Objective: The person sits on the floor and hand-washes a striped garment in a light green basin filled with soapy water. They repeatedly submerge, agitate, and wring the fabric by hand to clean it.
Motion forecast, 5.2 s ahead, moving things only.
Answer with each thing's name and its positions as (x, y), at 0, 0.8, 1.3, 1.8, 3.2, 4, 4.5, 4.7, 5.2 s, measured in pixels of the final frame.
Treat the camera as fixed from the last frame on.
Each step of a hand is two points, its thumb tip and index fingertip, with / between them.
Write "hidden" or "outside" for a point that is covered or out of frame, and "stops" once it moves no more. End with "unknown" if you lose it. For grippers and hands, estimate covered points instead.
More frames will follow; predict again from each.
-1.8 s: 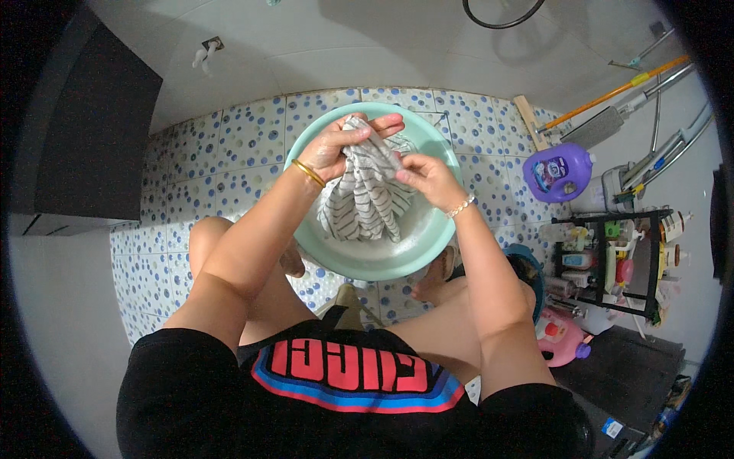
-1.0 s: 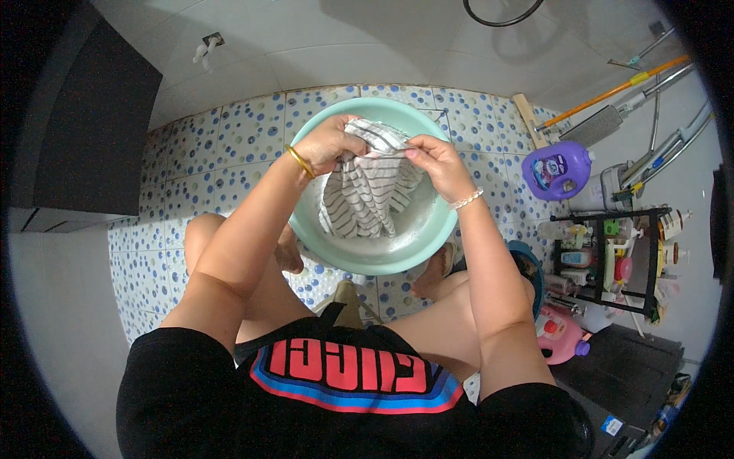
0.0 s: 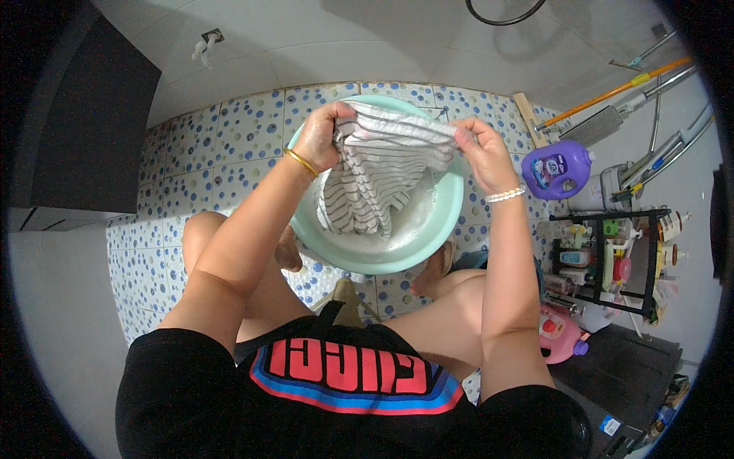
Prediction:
white striped garment: (376, 166) (359, 189) (378, 184) (374, 190) (377, 191) (366, 194) (372, 184) (382, 185) (374, 181)
left hand: (352, 106)/(364, 110) (378, 123)/(394, 143) (386, 110)/(394, 132) (391, 136)/(400, 136) (348, 160)/(352, 153) (369, 120)/(380, 126) (404, 149)/(405, 165) (363, 146)/(353, 152) (360, 180)/(364, 169)
right hand: (456, 133)/(456, 132) (378, 140)/(387, 158) (420, 151)/(424, 151) (406, 155)/(399, 148) (452, 171)/(442, 161) (385, 158)/(386, 158) (395, 128)/(402, 145) (417, 155)/(421, 172) (384, 193)/(388, 188)

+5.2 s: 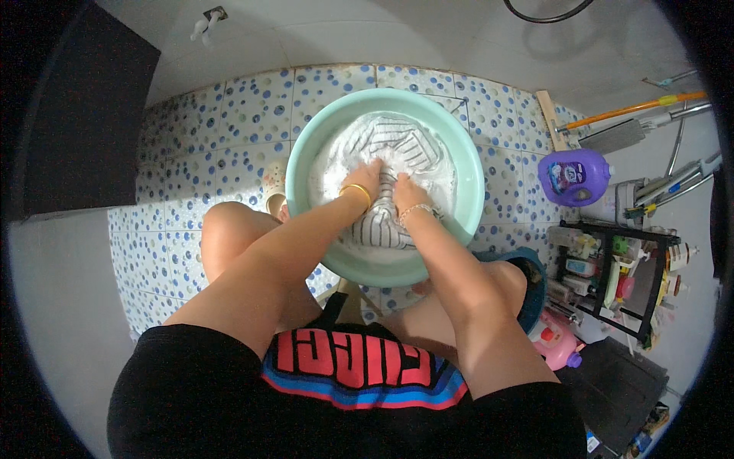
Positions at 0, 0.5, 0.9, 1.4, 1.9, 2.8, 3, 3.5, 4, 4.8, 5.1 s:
white striped garment: (388, 178) (396, 179) (386, 184) (407, 199) (391, 197) (405, 201) (414, 192) (387, 193) (387, 191) (396, 189) (403, 196)
left hand: (372, 176)/(378, 164) (388, 155)/(395, 159) (410, 155)/(421, 166) (394, 146)/(397, 155) (394, 137)/(412, 159) (378, 96)/(394, 112) (396, 107)/(405, 114) (398, 125)/(418, 145) (415, 136)/(426, 157) (384, 106)/(396, 111) (407, 128)/(407, 134)
right hand: (397, 191)/(401, 186) (375, 163)/(382, 166) (401, 152)/(402, 168) (456, 170)/(462, 179) (414, 151)/(415, 161) (451, 205)/(468, 199) (476, 169)/(484, 172) (410, 144)/(417, 157) (420, 136)/(424, 152) (441, 168)/(450, 167) (465, 154)/(469, 156)

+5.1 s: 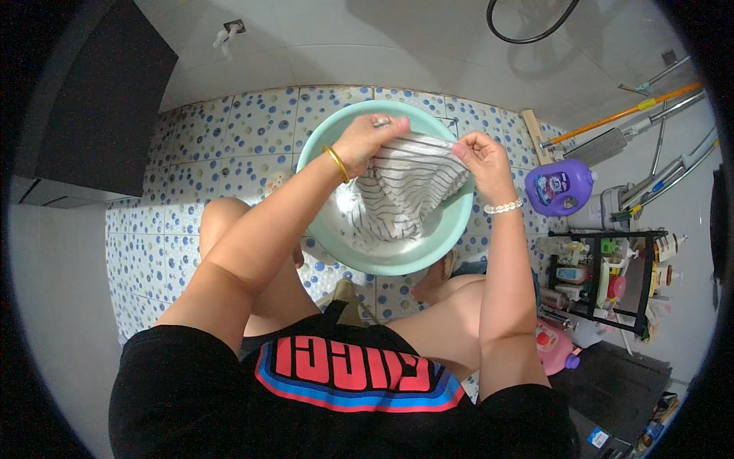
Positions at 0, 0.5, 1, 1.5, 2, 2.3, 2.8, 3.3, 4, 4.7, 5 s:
white striped garment: (401, 184) (399, 181) (397, 184) (383, 186) (394, 189) (396, 183) (388, 188) (394, 187) (387, 181) stops
left hand: (406, 124)/(405, 132) (377, 101)/(397, 113) (393, 119)/(397, 121) (390, 124)/(404, 144) (403, 134)/(403, 138) (392, 123)/(396, 124) (393, 126)/(413, 141) (430, 151)/(416, 161) (406, 134)/(420, 154) (386, 169)/(377, 136) (386, 207)/(390, 177)
right hand: (453, 147)/(457, 150) (456, 169)/(466, 168) (437, 135)/(438, 138) (396, 145)/(402, 153) (423, 162)/(440, 169) (438, 156)/(444, 158) (407, 133)/(411, 148) (436, 135)/(439, 159) (414, 139)/(417, 153) (424, 179)/(437, 158) (390, 216)/(396, 179)

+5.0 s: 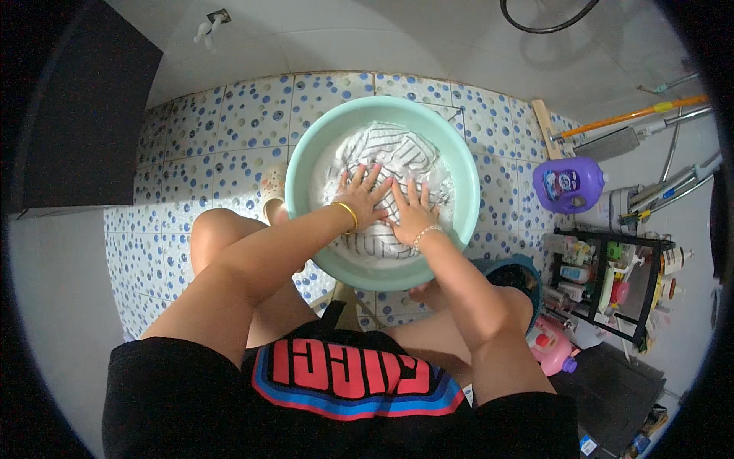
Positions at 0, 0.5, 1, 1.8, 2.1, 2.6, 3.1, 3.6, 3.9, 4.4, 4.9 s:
white striped garment: (388, 186) (381, 190) (384, 198) (389, 200) (396, 194) (410, 195) (386, 198) (388, 211) (407, 210) (401, 209) (395, 229)
left hand: (385, 211)/(389, 178) (379, 164)/(369, 159) (371, 157)/(367, 152) (405, 92)/(426, 106) (396, 109)/(363, 94) (403, 172)/(398, 150) (357, 117)/(362, 118) (393, 125)/(381, 114) (417, 195)/(397, 157) (393, 141)/(395, 142) (378, 119)/(398, 132)
right hand: (389, 220)/(396, 181) (396, 192)/(400, 185) (407, 223)/(408, 225) (407, 172)/(414, 158) (446, 152)/(438, 149) (473, 128)/(447, 110) (430, 158)/(439, 153) (438, 148)/(422, 148) (477, 147)/(451, 142) (474, 137)/(461, 136) (372, 222)/(390, 216)

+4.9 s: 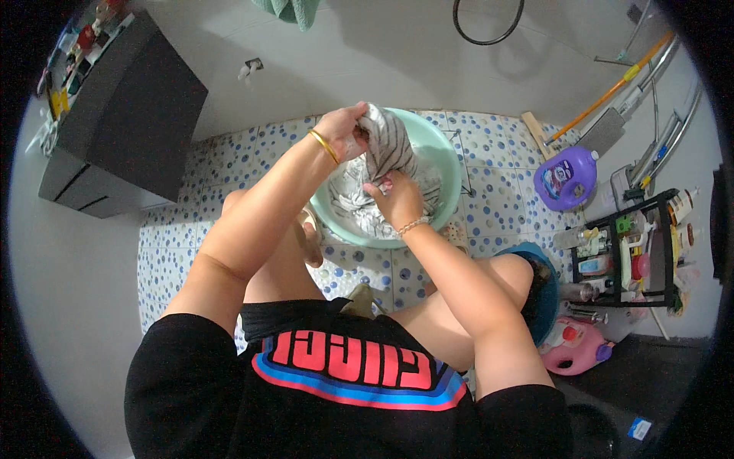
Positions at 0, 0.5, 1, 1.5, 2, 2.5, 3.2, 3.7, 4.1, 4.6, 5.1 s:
white striped garment: (383, 178) (392, 161) (401, 177) (394, 192) (387, 190) (386, 164) (380, 190) (384, 182) (388, 190) (379, 178) (375, 157)
left hand: (362, 102)/(376, 109) (360, 52)/(374, 66) (373, 136)/(355, 127) (386, 125)/(405, 132) (381, 171)/(387, 174) (372, 91)/(372, 87) (366, 151)/(370, 154) (348, 129)/(351, 133) (402, 172)/(407, 148) (378, 124)/(393, 121) (331, 104)/(344, 96)
right hand: (369, 182)/(384, 182) (441, 115)/(435, 113) (464, 102)/(456, 104) (405, 140)/(398, 144) (406, 152)/(399, 127) (425, 121)/(421, 121) (415, 176)/(411, 172) (418, 164)/(418, 159) (414, 149)/(421, 144) (396, 176)/(391, 159) (450, 130)/(457, 137)

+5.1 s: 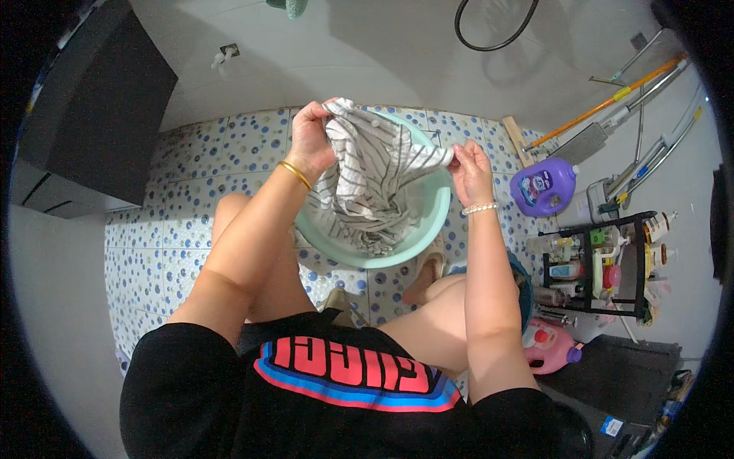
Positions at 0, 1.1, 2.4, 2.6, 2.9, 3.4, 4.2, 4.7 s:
white striped garment: (369, 174) (378, 193) (369, 193) (381, 195) (384, 192) (365, 190) (376, 183) (362, 190)
left hand: (325, 111)/(341, 103) (360, 154)/(359, 156) (367, 144)/(378, 156) (374, 131)/(382, 151) (399, 150)/(400, 152) (368, 130)/(379, 150) (359, 114)/(374, 132) (382, 134)/(396, 151)
right hand: (450, 149)/(455, 156) (420, 143)/(425, 142) (369, 153)/(374, 170) (413, 135)/(410, 154) (435, 127)/(419, 137) (367, 152)/(378, 162) (404, 144)/(407, 148) (378, 150)/(385, 164)

